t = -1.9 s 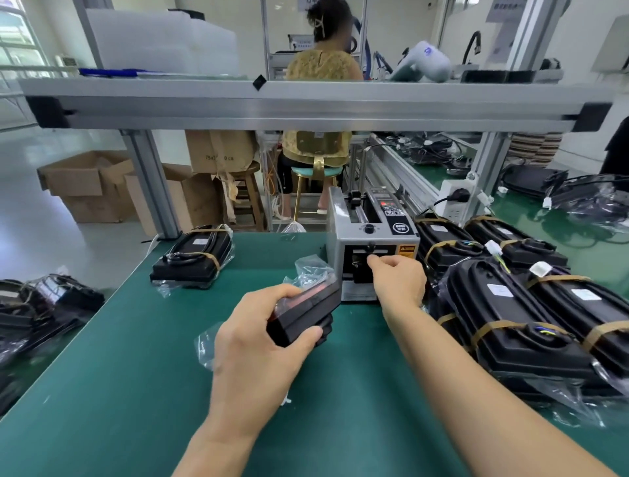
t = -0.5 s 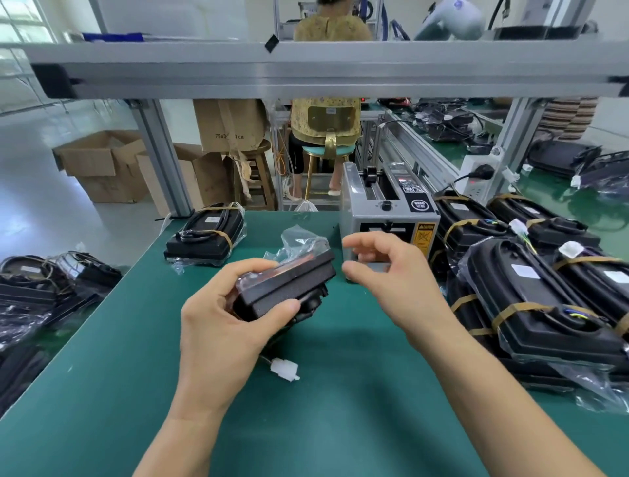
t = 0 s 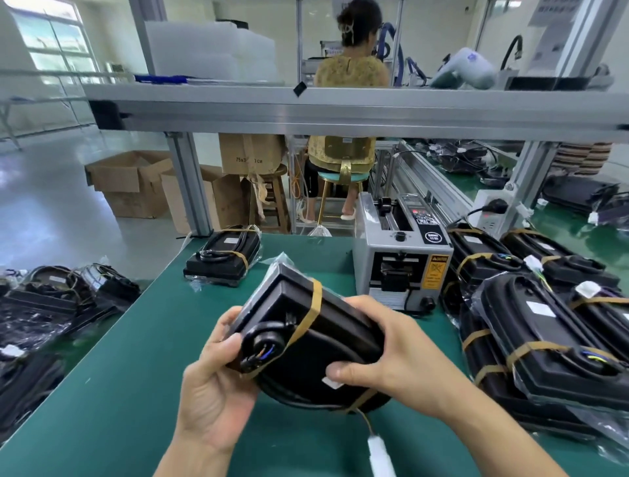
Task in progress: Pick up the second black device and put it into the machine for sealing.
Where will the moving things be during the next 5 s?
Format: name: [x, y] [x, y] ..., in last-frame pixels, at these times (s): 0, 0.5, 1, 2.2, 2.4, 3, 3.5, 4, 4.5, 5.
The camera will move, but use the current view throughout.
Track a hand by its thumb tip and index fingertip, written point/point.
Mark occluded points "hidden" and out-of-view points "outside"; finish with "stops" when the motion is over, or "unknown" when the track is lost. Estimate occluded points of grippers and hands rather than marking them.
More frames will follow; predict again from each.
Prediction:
black lamp unit with two rubber bands: [307, 342] [321, 365] [319, 370] [308, 346] [309, 346] [288, 358] [293, 360] [293, 360] [294, 359] [299, 351]
left hand: [253, 344]/[251, 313] [257, 338]/[278, 295] [276, 336]/[276, 324] [306, 389]/[272, 337] [313, 393]/[273, 338] [311, 392]/[280, 345] [315, 391]/[280, 344] [315, 388]/[280, 345] [312, 389]/[281, 345] [288, 403]/[260, 341]
right hand: [329, 375]/[328, 317] [343, 384]/[332, 335] [345, 387]/[329, 343] [405, 267]/[404, 269] [399, 264]/[403, 268] [284, 344]/[284, 354] [284, 353]/[279, 359] [283, 357]/[277, 361] [291, 351]/[306, 322] [336, 325]/[346, 293]

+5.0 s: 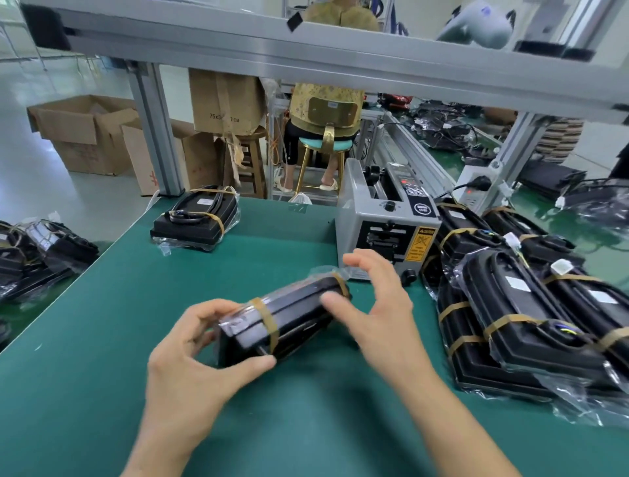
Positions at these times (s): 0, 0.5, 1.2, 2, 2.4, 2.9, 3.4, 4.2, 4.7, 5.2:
left hand: [271, 374]/[241, 309] [322, 324]/[321, 289] [312, 334]/[314, 304] [314, 336]/[311, 305] [315, 330]/[308, 299] [316, 334]/[309, 302] [314, 334]/[307, 303] [317, 324]/[312, 311] [311, 323]/[296, 313] [310, 342]/[325, 299]
right hand: [323, 294]/[335, 261] [335, 294]/[325, 290] [390, 233]/[391, 239] [323, 297]/[316, 303] [319, 297]/[314, 305] [324, 300]/[321, 315] [320, 298]/[313, 306] [315, 299]/[314, 311] [304, 300]/[326, 281] [321, 292]/[325, 278]

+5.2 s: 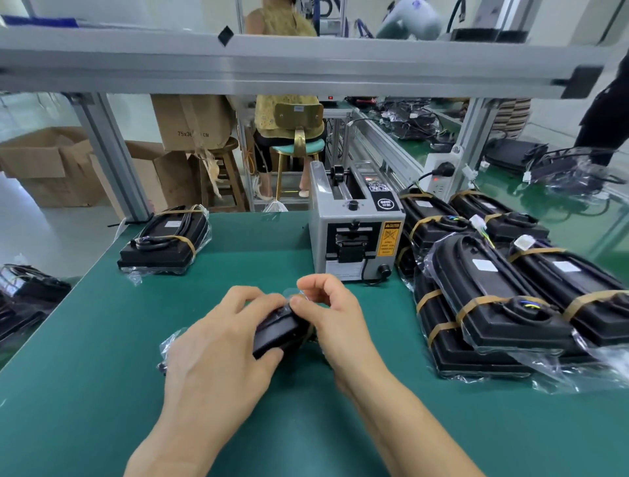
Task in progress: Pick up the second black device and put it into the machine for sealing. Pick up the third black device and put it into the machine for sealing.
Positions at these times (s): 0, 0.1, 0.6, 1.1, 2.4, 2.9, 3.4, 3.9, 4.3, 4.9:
black lamp unit with two rubber bands: [255, 336] [256, 337] [243, 302] [226, 324] [246, 313] [241, 322] [239, 270] [238, 257] [229, 227] [227, 236]
left hand: [282, 356]/[291, 311] [283, 360]/[294, 311] [208, 333]/[189, 282] [231, 351]/[214, 264] [219, 302]/[229, 270] [115, 301]/[101, 273] [222, 323]/[227, 296] [202, 271]/[225, 276] [239, 296]/[211, 275] [243, 297]/[222, 277]
right hand: [290, 303]/[292, 289] [288, 301]/[288, 287] [277, 309]/[279, 250] [253, 333]/[255, 270] [267, 307]/[269, 244] [257, 364]/[267, 269] [252, 323]/[270, 242] [234, 309]/[250, 258] [236, 236]/[246, 226] [230, 235]/[258, 237]

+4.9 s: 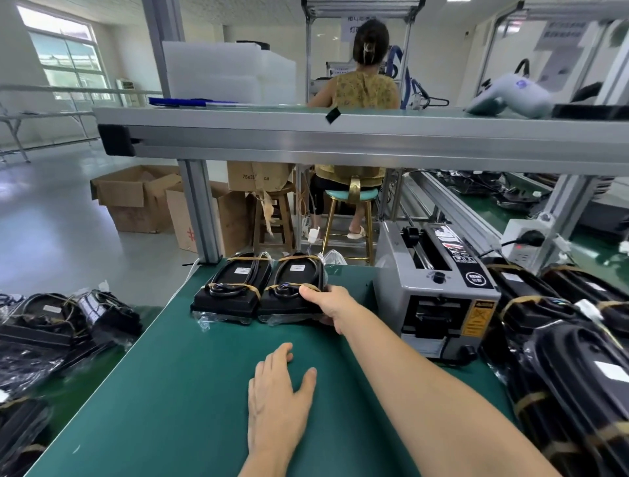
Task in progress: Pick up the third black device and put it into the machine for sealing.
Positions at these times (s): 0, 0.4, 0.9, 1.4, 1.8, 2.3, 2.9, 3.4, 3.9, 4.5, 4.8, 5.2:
black lamp unit with one rubber band: [595, 393] [595, 393] [595, 393] [589, 405] [597, 402] [369, 394] [337, 418] [340, 422] [337, 422] [333, 389] [335, 385] [325, 376]
left hand: [311, 363]/[290, 337] [305, 374]/[296, 352] [378, 395]/[378, 372] outside/[569, 378] [627, 444]/[595, 380] [367, 465]/[369, 371] [325, 469]/[327, 384] outside/[325, 374] [362, 469]/[361, 381] [350, 410]/[339, 365] [348, 408]/[339, 362] [343, 410]/[330, 358]
right hand: [297, 289]/[321, 291] [295, 332]/[298, 291] outside outside outside [510, 394]/[501, 359] [387, 468]/[359, 453] [368, 472]/[360, 382] [352, 466]/[358, 391] [449, 312]/[444, 320] [437, 308]/[440, 314] [404, 325]/[398, 330]

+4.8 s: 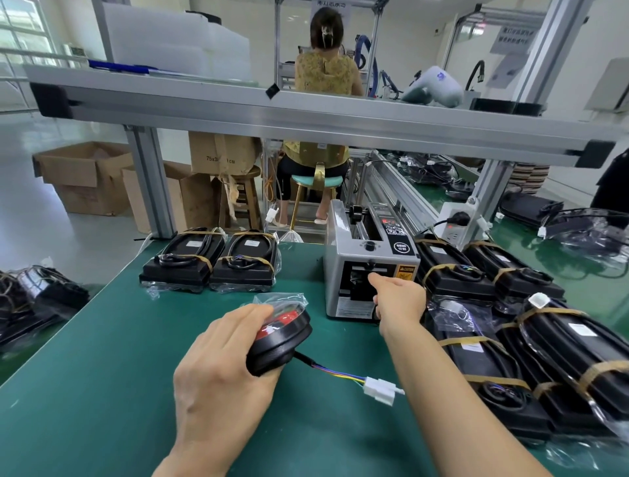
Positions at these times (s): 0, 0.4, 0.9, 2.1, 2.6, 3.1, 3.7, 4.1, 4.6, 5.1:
black lamp unit with one rubber band: [272, 339] [257, 335] [261, 340] [264, 343] [265, 346] [265, 346] [264, 346] [269, 346] [265, 349] [261, 354]
left hand: [275, 350]/[269, 311] [271, 353]/[260, 307] [271, 354]/[261, 312] [275, 349]/[264, 313] [274, 353]/[265, 314] [274, 355]/[264, 315] [276, 350]/[265, 314] [273, 351]/[266, 315] [268, 357]/[259, 316] [283, 365]/[264, 322]
right hand: [370, 275]/[372, 280] [323, 277]/[319, 282] [288, 325]/[284, 334] [290, 332]/[284, 336] [285, 332]/[282, 342] [292, 330]/[287, 344] [287, 334]/[284, 347] [299, 326]/[315, 311] [262, 359]/[296, 307] [306, 334]/[310, 320]

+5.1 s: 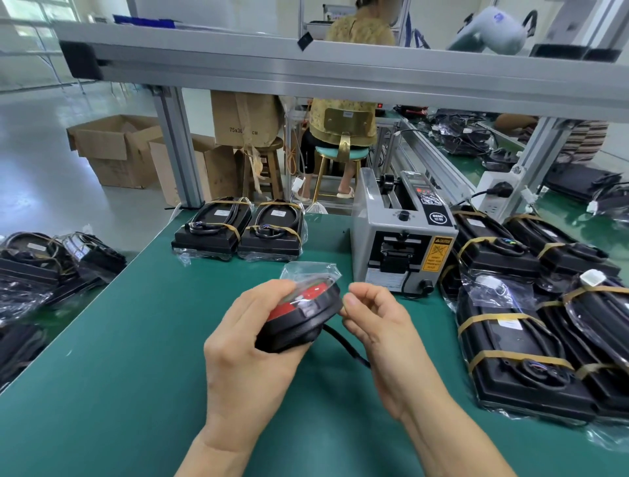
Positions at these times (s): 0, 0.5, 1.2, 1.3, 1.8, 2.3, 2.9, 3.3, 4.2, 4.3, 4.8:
black lamp unit with one rubber band: [298, 316] [310, 325] [303, 319] [293, 314] [294, 316] [294, 320] [295, 324] [296, 321] [306, 329] [314, 329] [315, 329]
left hand: [317, 329]/[298, 286] [317, 355]/[294, 280] [257, 346]/[257, 275] [276, 346]/[275, 282] [280, 341]/[276, 292] [291, 346]/[276, 297] [296, 351]/[282, 302] [293, 353]/[279, 305] [309, 350]/[291, 312] [312, 346]/[298, 312] [313, 352]/[297, 314]
right hand: [339, 300]/[342, 287] [386, 387]/[360, 285] [315, 320]/[299, 278] [309, 317]/[292, 280] [310, 322]/[299, 270] [319, 315]/[310, 305] [306, 316]/[292, 314] [309, 313]/[298, 308] [304, 318]/[299, 321] [293, 332]/[292, 331] [307, 324]/[314, 327]

